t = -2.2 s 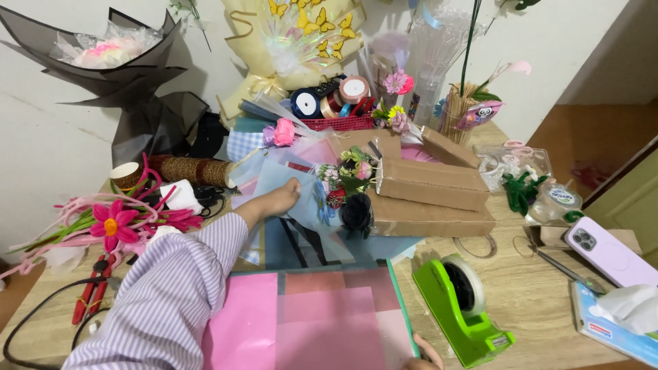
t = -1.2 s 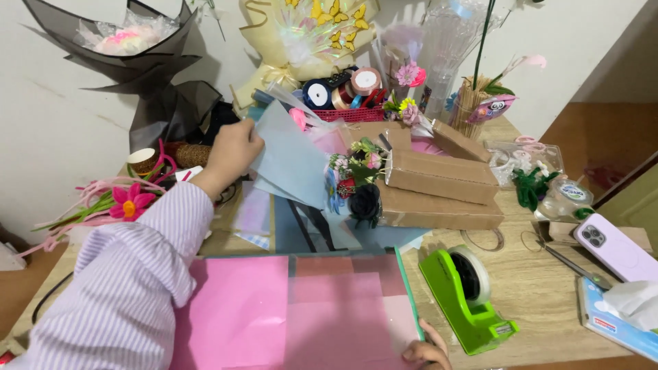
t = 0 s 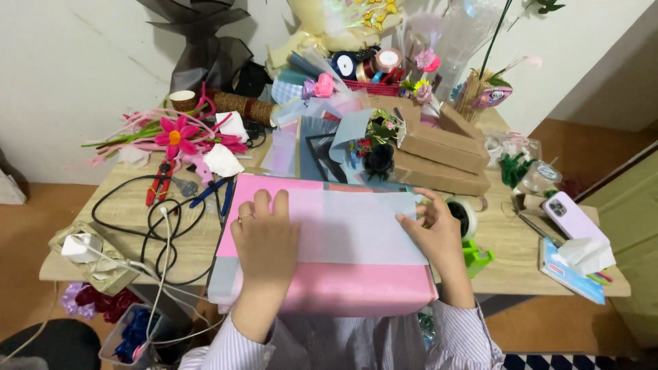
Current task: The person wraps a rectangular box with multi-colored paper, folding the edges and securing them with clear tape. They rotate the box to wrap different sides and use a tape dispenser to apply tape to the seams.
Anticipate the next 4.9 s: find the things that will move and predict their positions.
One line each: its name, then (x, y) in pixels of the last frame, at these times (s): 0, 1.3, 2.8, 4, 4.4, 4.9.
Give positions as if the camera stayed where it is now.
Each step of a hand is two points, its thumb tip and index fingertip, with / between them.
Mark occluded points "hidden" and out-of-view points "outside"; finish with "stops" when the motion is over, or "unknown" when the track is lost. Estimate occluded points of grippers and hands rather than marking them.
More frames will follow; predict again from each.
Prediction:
left hand: (288, 216)/(283, 204) (367, 260)/(369, 231) (413, 255)/(411, 216) (414, 250)/(412, 214) (414, 252)/(414, 213) (409, 238)/(414, 212)
right hand: (402, 219)/(416, 194) (408, 218)/(415, 195) (475, 236)/(474, 246) (475, 268)/(467, 278) (477, 267)/(468, 277) (475, 283)/(468, 295)

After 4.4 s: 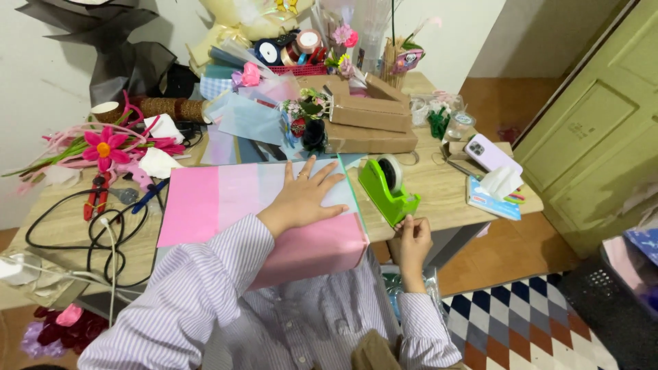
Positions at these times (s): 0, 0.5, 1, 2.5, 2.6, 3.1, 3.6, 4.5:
strip of clear tape: (405, 216) (397, 229) (351, 178) stops
left hand: (344, 209)/(342, 177) (340, 199)/(343, 176) (341, 189)/(344, 172) (346, 167)/(346, 165) (344, 165)/(345, 164) (343, 169)/(344, 169) stops
right hand: (410, 215)/(405, 225) (411, 229)/(407, 240) (362, 180)/(363, 194) (357, 191)/(354, 188) (355, 189)/(356, 179) (355, 187)/(365, 184) (351, 189)/(361, 186) (352, 191)/(361, 199)

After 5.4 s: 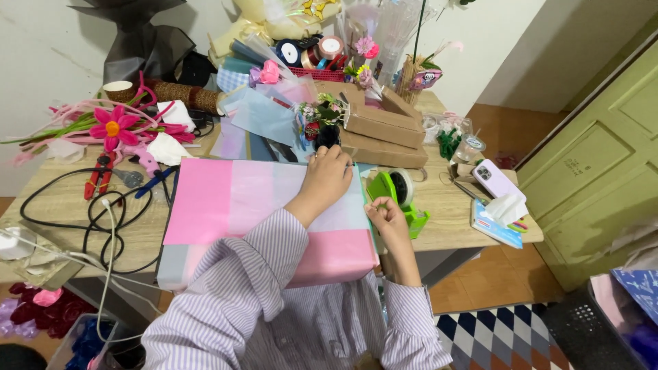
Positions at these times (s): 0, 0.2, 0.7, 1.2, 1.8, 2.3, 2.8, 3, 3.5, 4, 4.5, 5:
translucent pale blue paper sheet: (294, 195) (295, 198) (297, 200) (297, 199) (306, 204) (307, 203) (306, 202) stops
left hand: (348, 169)/(348, 167) (349, 168)/(347, 169) (355, 164)/(352, 168) (354, 164)/(351, 165) (347, 164)/(347, 165) (346, 166)/(346, 166) (345, 168)/(346, 167) (345, 168)/(347, 167) (338, 183)/(340, 168) (253, 206)/(261, 183) (241, 210)/(248, 186) (245, 206)/(249, 182)
right hand: (367, 208)/(372, 204) (365, 200)/(368, 187) (368, 185)/(367, 184) (371, 187)/(369, 187) (367, 185)/(367, 184) (366, 185)/(365, 185) (363, 183)/(369, 189) (365, 198)/(375, 199) (361, 227)/(363, 212) (365, 225)/(365, 209) (414, 214)/(414, 205) (416, 207)/(414, 215)

